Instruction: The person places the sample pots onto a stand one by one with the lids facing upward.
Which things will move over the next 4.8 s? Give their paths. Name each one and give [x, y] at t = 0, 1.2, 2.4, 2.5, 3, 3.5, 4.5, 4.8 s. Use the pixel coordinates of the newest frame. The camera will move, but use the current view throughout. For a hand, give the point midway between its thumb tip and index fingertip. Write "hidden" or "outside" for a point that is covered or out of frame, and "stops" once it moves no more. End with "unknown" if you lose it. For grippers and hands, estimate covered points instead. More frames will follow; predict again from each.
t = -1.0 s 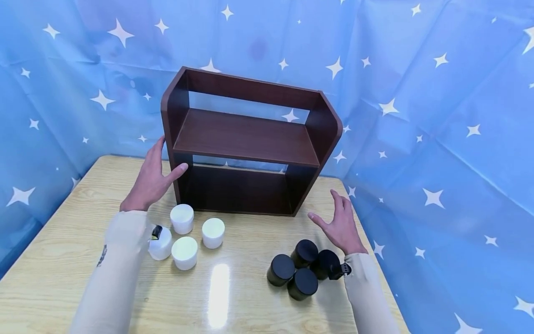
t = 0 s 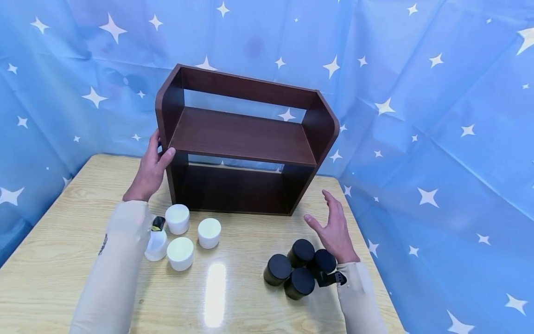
left hand: [174, 137] [168, 125] stops
right hand: [322, 203] [332, 222] [329, 253] [329, 255] [328, 259] stops

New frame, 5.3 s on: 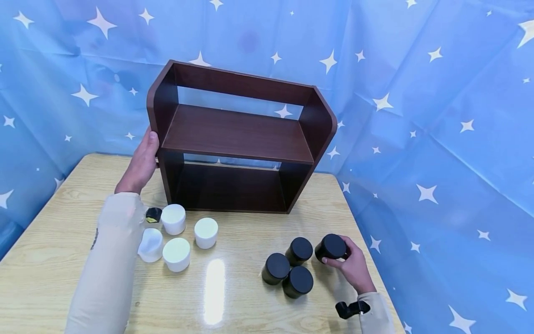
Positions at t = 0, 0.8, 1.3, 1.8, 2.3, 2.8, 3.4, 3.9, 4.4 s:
black cylindrical sample pot: [331, 249] [326, 235] [323, 228] [323, 224] [324, 221] [326, 216] [327, 209] [324, 199] [319, 193]
right hand: [333, 248] [328, 235] [324, 228] [326, 225] [327, 221] [328, 216] [330, 208] [327, 199] [322, 192]

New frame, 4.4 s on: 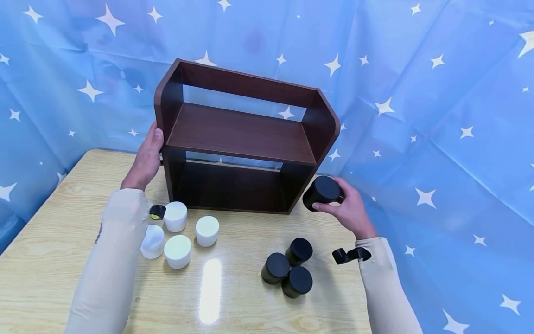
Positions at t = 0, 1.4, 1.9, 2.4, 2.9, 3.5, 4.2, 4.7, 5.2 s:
black cylindrical sample pot: [321, 194] [314, 166] [309, 159] [306, 154] [300, 145] [295, 137] [291, 132] [289, 129] [287, 126]
right hand: [324, 192] [317, 166] [312, 158] [309, 152] [305, 143] [302, 134] [299, 129] unknown

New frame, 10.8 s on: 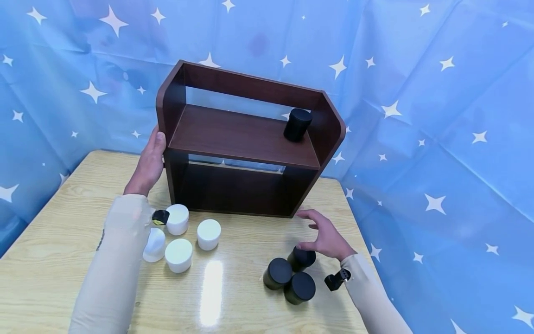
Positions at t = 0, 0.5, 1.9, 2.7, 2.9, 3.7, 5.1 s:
black cylindrical sample pot: [301, 258] [301, 258] [301, 256] [302, 252] [303, 249] [308, 234] [307, 217]
right hand: [302, 229] [308, 245] [306, 257] [306, 255] [307, 250] [312, 236] [310, 220]

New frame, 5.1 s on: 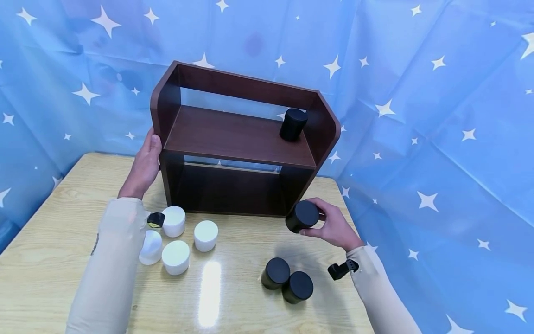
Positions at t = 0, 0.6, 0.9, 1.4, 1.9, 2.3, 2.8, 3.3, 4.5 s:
black cylindrical sample pot: [303, 216] [305, 212] [303, 210] [302, 203] [303, 196] [303, 189] [301, 178] [299, 165] [286, 141]
right hand: [306, 219] [308, 214] [306, 213] [305, 206] [306, 199] [306, 191] [305, 179] [303, 166] [291, 142]

